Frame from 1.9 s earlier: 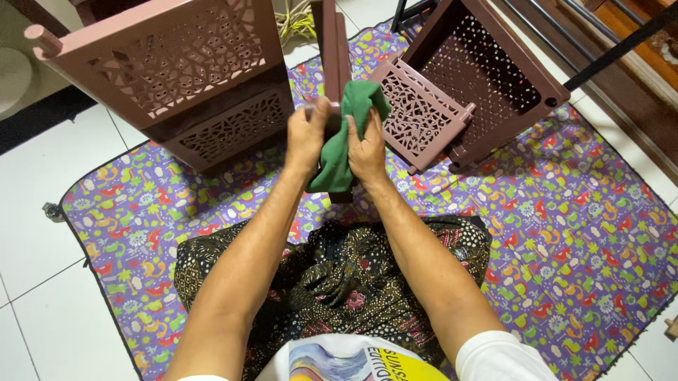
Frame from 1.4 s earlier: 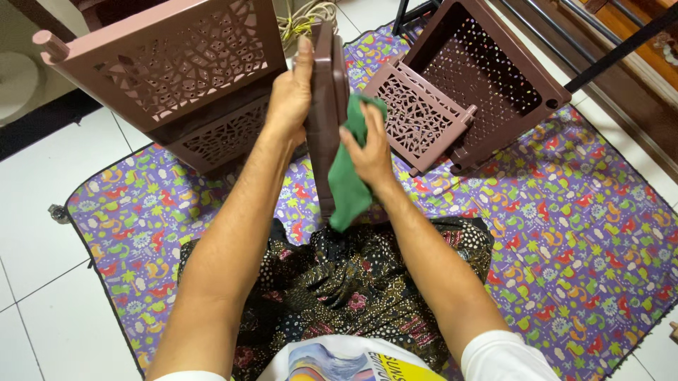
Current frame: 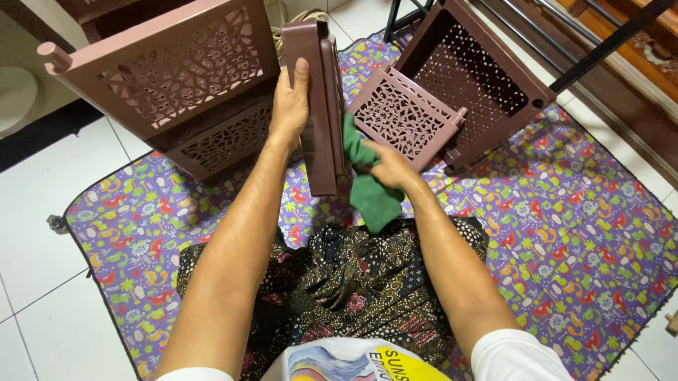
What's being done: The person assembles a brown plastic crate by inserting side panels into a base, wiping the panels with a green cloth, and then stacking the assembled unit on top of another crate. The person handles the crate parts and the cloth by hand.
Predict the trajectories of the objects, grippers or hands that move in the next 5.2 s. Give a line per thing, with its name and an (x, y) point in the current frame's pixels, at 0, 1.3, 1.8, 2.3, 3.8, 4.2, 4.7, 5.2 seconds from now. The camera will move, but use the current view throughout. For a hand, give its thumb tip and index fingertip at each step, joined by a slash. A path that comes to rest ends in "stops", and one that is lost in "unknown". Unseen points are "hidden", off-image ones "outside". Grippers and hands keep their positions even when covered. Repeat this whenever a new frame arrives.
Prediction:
dark brown perforated plastic tray: (317, 109) (334, 122) (326, 92) (324, 85) (331, 80) (332, 69) (315, 59) (315, 67)
green cloth: (369, 180) (336, 76) (334, 77) (377, 94) (368, 86) (369, 124) (370, 116) (363, 126)
left hand: (302, 64)/(311, 62) (314, 93)/(338, 95) (314, 85)/(332, 77) (310, 65)/(302, 71) (315, 52)/(301, 35) (320, 54)/(305, 38) (364, 92)/(346, 56) (350, 123)/(347, 80)
right hand: (356, 165)/(357, 144) (338, 100)/(336, 55) (350, 131)/(337, 85) (376, 107)/(387, 93) (348, 111)/(361, 94) (350, 136)/(369, 130) (339, 135)/(361, 115) (360, 129)/(359, 123)

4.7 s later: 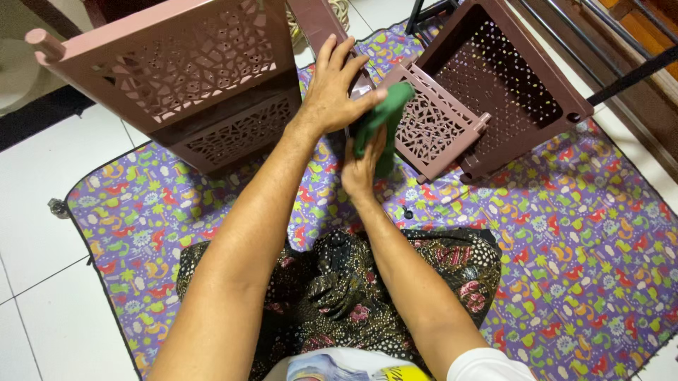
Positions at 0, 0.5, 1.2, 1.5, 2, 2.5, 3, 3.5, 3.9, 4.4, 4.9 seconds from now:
dark brown perforated plastic tray: (331, 58) (330, 68) (398, 106) (407, 148) (339, 149) (346, 150) (338, 146) (336, 145) (346, 142) (342, 151) (349, 147)
green cloth: (386, 122) (376, 131) (470, 118) (429, 119) (363, 116) (429, 119) (422, 114) (402, 109) (438, 110) (400, 105) (442, 115)
left hand: (383, 99)/(365, 57) (364, 130)/(364, 84) (399, 28)/(391, 43) (307, 76)/(312, 98) (244, 120)/(251, 135) (265, 102)/(260, 115) (307, 108)/(299, 117) (317, 108)/(309, 107) (313, 114)/(304, 116) (340, 129)/(326, 134) (344, 117)/(334, 121)
right hand: (351, 140)/(375, 119) (373, 135)/(372, 126) (414, 92)/(442, 69) (353, 114)/(361, 82) (336, 159)/(320, 126) (369, 117)/(386, 99) (357, 110)/(369, 96) (330, 113)/(340, 92) (388, 121)/(393, 93) (345, 132)/(350, 107) (457, 122)/(448, 118)

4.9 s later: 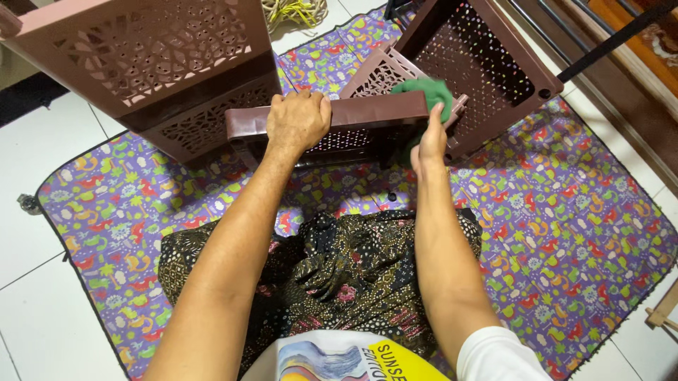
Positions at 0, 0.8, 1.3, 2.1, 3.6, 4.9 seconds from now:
green cloth: (427, 97) (418, 96) (418, 92) (365, 88) (341, 96) (450, 79)
left hand: (327, 98)/(318, 103) (329, 99)/(319, 106) (319, 97)/(304, 102) (294, 95)/(286, 101) (304, 113)/(292, 96) (345, 136)/(328, 95)
right hand: (442, 103)/(433, 101) (355, 96)/(365, 88) (375, 99)/(380, 75) (319, 112)/(317, 80) (328, 124)/(318, 93) (450, 98)/(441, 92)

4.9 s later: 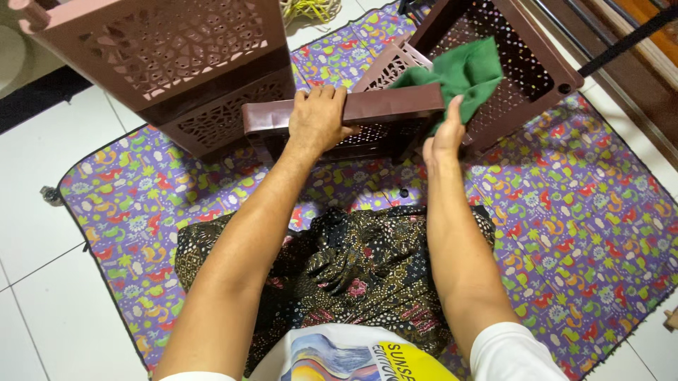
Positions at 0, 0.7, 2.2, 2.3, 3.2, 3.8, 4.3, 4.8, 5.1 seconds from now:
dark brown perforated plastic tray: (347, 124) (343, 103) (343, 129) (339, 128) (336, 125) (370, 126) (394, 103) (387, 127) (393, 134)
green cloth: (461, 78) (434, 44) (440, 73) (443, 73) (409, 146) (389, 83) (361, 65) (348, 137) (348, 155)
left hand: (355, 134)/(340, 92) (309, 120)/(278, 85) (340, 90)/(318, 72) (361, 119)/(324, 75) (325, 118)/(315, 72) (305, 117)/(283, 117) (323, 122)/(314, 114) (312, 120)/(309, 127) (318, 121)/(316, 128)
right hand: (460, 98)/(451, 92) (417, 68)/(444, 35) (447, 88)/(439, 75) (439, 101)/(420, 96) (412, 141)/(403, 145) (356, 118)/(384, 87) (344, 106)/(348, 64) (343, 172)/(341, 122) (340, 115)/(356, 70)

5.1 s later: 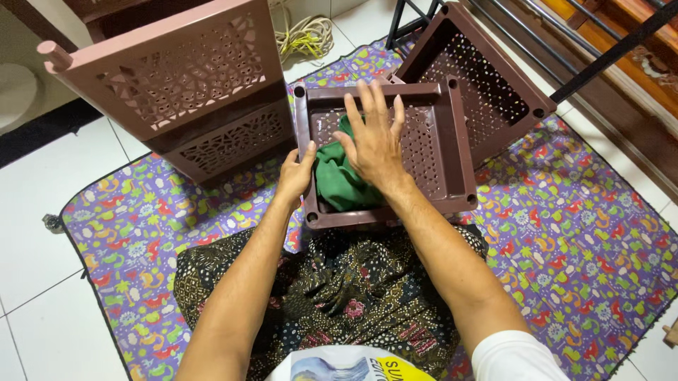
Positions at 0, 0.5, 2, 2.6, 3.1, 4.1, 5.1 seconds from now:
dark brown perforated plastic tray: (385, 153) (383, 140) (388, 112) (385, 110) (363, 105) (374, 104) (376, 135)
green cloth: (343, 175) (356, 145) (327, 176) (382, 164) (408, 147) (399, 151) (387, 92)
left hand: (313, 144)/(312, 151) (312, 141)/(311, 143) (306, 118)/(297, 101) (312, 121)/(296, 97) (297, 119)/(279, 101) (320, 137)/(290, 103) (301, 141)/(301, 130)
right hand: (334, 138)/(347, 97) (343, 180)/(339, 146) (326, 190)/(317, 166) (366, 177)/(362, 165) (406, 159)/(398, 143) (383, 166)/(387, 166) (367, 103)/(394, 75)

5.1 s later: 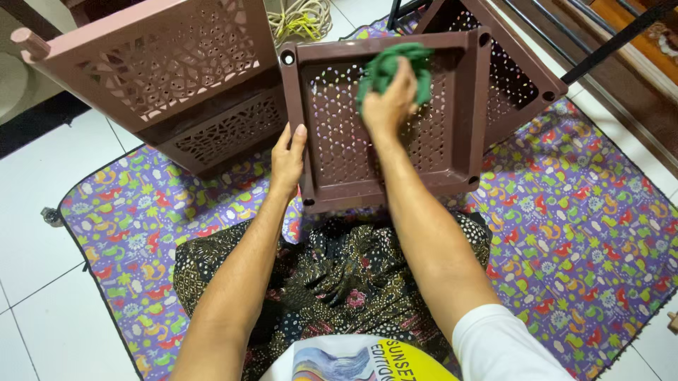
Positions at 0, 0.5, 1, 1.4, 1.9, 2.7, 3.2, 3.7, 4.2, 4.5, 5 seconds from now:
dark brown perforated plastic tray: (381, 122) (382, 104) (387, 110) (374, 106) (384, 108) (378, 110) (340, 108) (350, 149) (352, 142) (354, 146) (370, 125)
green cloth: (394, 76) (319, 147) (309, 91) (330, 163) (375, 75) (334, 176) (419, 145) (407, 210) hidden hidden hidden
left hand: (303, 129)/(303, 117) (290, 117)/(295, 106) (296, 123)/(289, 112) (288, 121)/(281, 111) (303, 127)/(295, 114) (308, 126)/(291, 105) (297, 139)/(265, 112) (336, 204)/(339, 176) (345, 214)/(347, 187) (345, 214)/(349, 186) (345, 187)/(325, 153)
right hand: (372, 88)/(401, 57) (322, 156)/(317, 123) (321, 118)/(309, 74) (343, 177)/(328, 156) (367, 83)/(380, 44) (334, 160)/(329, 148) (417, 136)/(443, 114) (410, 125)/(405, 124) (418, 135)/(412, 136) (416, 134)/(412, 134) (419, 127)/(417, 110)

